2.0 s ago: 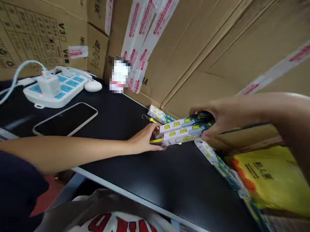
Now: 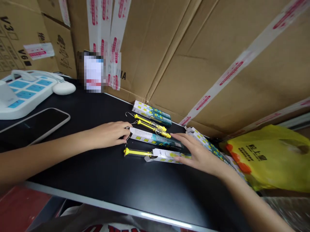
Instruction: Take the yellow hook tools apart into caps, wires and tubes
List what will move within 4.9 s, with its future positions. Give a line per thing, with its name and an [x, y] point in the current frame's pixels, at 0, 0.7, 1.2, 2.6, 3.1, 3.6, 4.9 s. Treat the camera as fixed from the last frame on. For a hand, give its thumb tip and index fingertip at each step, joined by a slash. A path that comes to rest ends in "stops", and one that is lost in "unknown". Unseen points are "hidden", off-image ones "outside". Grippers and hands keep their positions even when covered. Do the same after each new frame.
pair of white and green cartons: [162, 148] [176, 152] [191, 157] [207, 146] stops
pair of white and green cartons: [152, 113] [152, 113] [152, 113] [146, 109] [164, 147] [163, 149] [176, 123]
yellow hook tool: [140, 153] [140, 153] [145, 143] [154, 135] [149, 130] [149, 130] hidden
yellow hook tool: hidden [144, 140] [154, 140] [157, 131] [152, 128] [152, 128] hidden
left hand: [127, 140]/[123, 141] [126, 140]/[123, 141] [136, 141]/[141, 135] [151, 137]/[151, 132] [148, 139]/[146, 135] [145, 148]/[147, 136] [146, 147]/[149, 131]
right hand: [175, 157]/[170, 135] [182, 143]/[174, 144] [192, 170]/[187, 148] [153, 116]/[154, 105] [172, 159]/[171, 143] [169, 158]/[170, 143] [188, 129]/[179, 115]

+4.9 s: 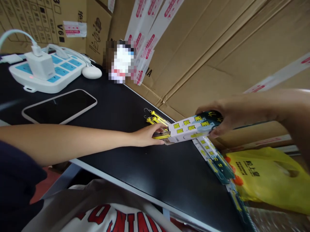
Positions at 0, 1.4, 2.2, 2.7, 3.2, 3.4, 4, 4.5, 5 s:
pair of white and green cartons: [194, 127] hidden hidden [208, 138] [214, 142] [201, 148] [203, 180] [195, 170] [207, 170]
yellow hook tool: hidden hidden [162, 134] hidden hidden hidden [168, 132] stops
yellow hook tool: [162, 136] [165, 134] [166, 130] hidden hidden hidden [172, 128] stops
left hand: [163, 143]/[168, 130] [163, 144]/[169, 126] [161, 137]/[166, 129] [170, 130]/[171, 130] [179, 138]/[185, 138] [176, 139]/[180, 140] [160, 154]/[160, 156] [164, 160]/[171, 158] [154, 140]/[150, 140]

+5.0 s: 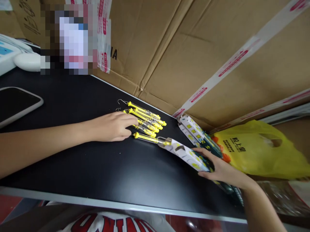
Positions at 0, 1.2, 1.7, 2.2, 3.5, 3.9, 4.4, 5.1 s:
pair of white and green cartons: [191, 158] [207, 152] [206, 149] [200, 145] stops
yellow hook tool: [151, 139] [151, 121] [153, 120] [149, 126] [132, 135] [131, 134] [132, 132] [130, 132]
left hand: [128, 137]/[124, 137] [148, 122]/[157, 113] [151, 123]/[160, 116] [155, 136]/[156, 132] [145, 141]/[148, 137] stops
right hand: [199, 173]/[192, 150] [165, 131]/[164, 125] [180, 139]/[181, 132] [175, 136]/[175, 133] [157, 141]/[155, 146] [157, 136]/[156, 144] [156, 138]/[156, 145] [153, 142]/[154, 145]

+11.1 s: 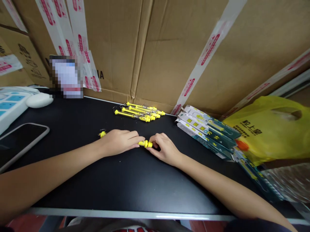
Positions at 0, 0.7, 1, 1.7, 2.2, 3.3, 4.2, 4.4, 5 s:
small yellow cap: [150, 144] [150, 144] [150, 144] [151, 144] [152, 144] [154, 140] [154, 137] stops
bent metal wire loop: hidden hidden hidden hidden hidden [141, 144] [142, 145] [145, 141] [149, 144]
left hand: [139, 145]/[143, 140] [138, 145]/[142, 140] [138, 145]/[142, 139] [138, 145]/[143, 139] [137, 144]/[142, 139] [136, 142]/[142, 136] [138, 143]/[143, 135] [140, 141]/[144, 133] [140, 142]/[146, 131]
right hand: [147, 149]/[150, 145] [147, 148]/[149, 144] [148, 147]/[149, 146] [147, 149]/[149, 143] [148, 147]/[150, 144] [154, 141]/[152, 140] [151, 141]/[150, 150] [147, 145]/[145, 147] [147, 146]/[147, 151]

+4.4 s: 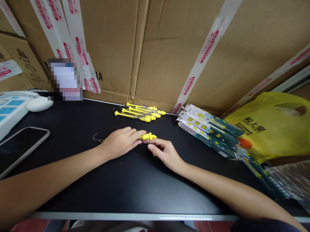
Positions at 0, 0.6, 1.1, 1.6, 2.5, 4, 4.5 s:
yellow hook tool: [129, 139] [129, 141] [128, 139] [131, 146] [129, 146] stops
bent metal wire loop: [146, 142] [150, 144] [149, 143] [150, 155] [151, 157] [151, 159] [151, 154]
left hand: [141, 142]/[145, 133] [141, 143]/[147, 131] [139, 140]/[143, 132] [144, 148]/[141, 145] [144, 150]/[139, 148] [143, 152]/[139, 149] [145, 147]/[141, 144]

